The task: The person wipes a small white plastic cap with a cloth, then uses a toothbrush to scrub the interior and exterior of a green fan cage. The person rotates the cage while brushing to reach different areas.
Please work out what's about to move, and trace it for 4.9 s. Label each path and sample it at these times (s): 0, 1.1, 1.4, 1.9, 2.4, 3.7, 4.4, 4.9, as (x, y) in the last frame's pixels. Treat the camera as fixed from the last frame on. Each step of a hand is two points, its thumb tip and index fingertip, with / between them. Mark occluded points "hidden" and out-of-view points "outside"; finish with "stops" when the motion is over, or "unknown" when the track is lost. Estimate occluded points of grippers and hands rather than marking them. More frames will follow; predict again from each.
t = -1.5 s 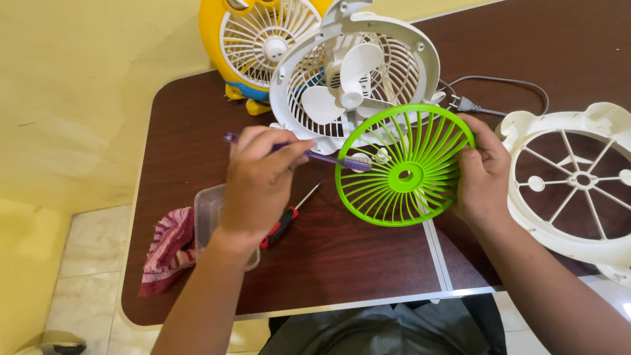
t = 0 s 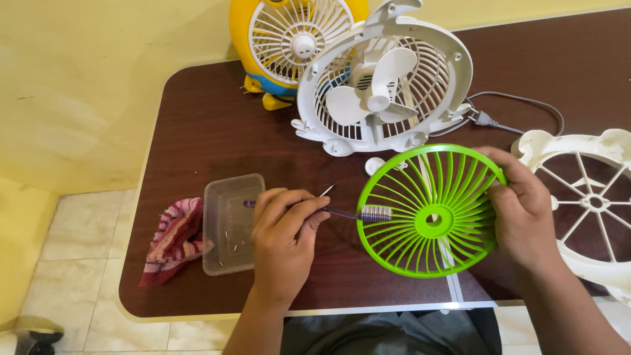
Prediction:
green round fan cage: (433, 214) (442, 235) (443, 235) (435, 232) (432, 234) (439, 242) stops
purple toothbrush: (319, 209) (352, 227) (336, 223) (336, 223) (338, 223) (349, 226) (332, 221) (340, 221)
left hand: (329, 212)/(323, 199) (359, 233)/(355, 218) (345, 229)/(341, 212) (345, 229)/(341, 212) (346, 227)/(344, 212) (355, 231)/(355, 214) (337, 227)/(340, 210) (345, 228)/(347, 215)
right hand: (493, 184)/(477, 156) (505, 209)/(501, 182) (506, 208)/(503, 179) (496, 205)/(492, 177) (491, 205)/(489, 180) (497, 209)/(490, 183) (501, 209)/(498, 184) (498, 210)/(495, 185)

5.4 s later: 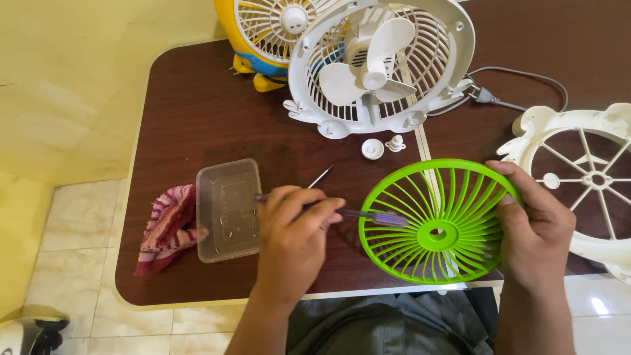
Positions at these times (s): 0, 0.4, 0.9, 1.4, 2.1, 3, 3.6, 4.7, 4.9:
green round fan cage: (438, 227) (437, 228) (438, 228) (438, 230) (438, 233) (438, 231) (434, 233) (435, 236) (433, 239)
purple toothbrush: (333, 210) (344, 214) (343, 216) (325, 207) (350, 211) (328, 204) (345, 212) (324, 200) (347, 207)
left hand: (336, 218)/(338, 202) (349, 221)/(349, 206) (349, 221)/(351, 205) (331, 212)/(335, 197) (352, 217)/(357, 205) (332, 209)/(337, 195) (349, 219)/(351, 205) (332, 207)/(335, 194) (352, 215)/(356, 203)
right hand: (499, 193)/(497, 167) (498, 194)/(494, 166) (498, 193)/(492, 166) (496, 192)/(491, 167) (493, 196)/(486, 171) (495, 195)/(487, 170) (489, 196)/(481, 170) (487, 197)/(478, 173) (485, 200)/(475, 174)

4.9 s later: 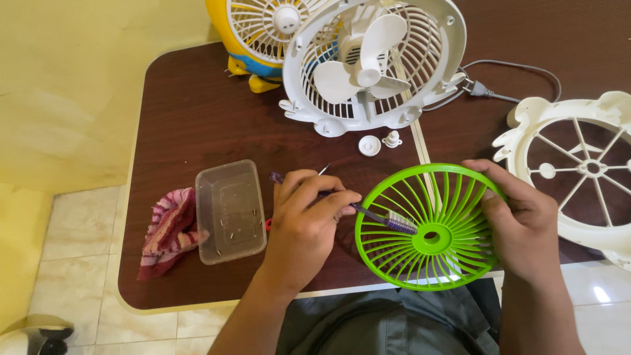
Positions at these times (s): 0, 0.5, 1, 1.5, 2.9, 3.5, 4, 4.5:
purple toothbrush: (345, 202) (352, 204) (351, 204) (342, 201) (333, 199) (340, 193) stops
left hand: (350, 210)/(354, 197) (357, 211)/(360, 199) (356, 211)/(359, 197) (346, 209)/(346, 196) (341, 204)/(337, 193) (344, 198)/(344, 188) stops

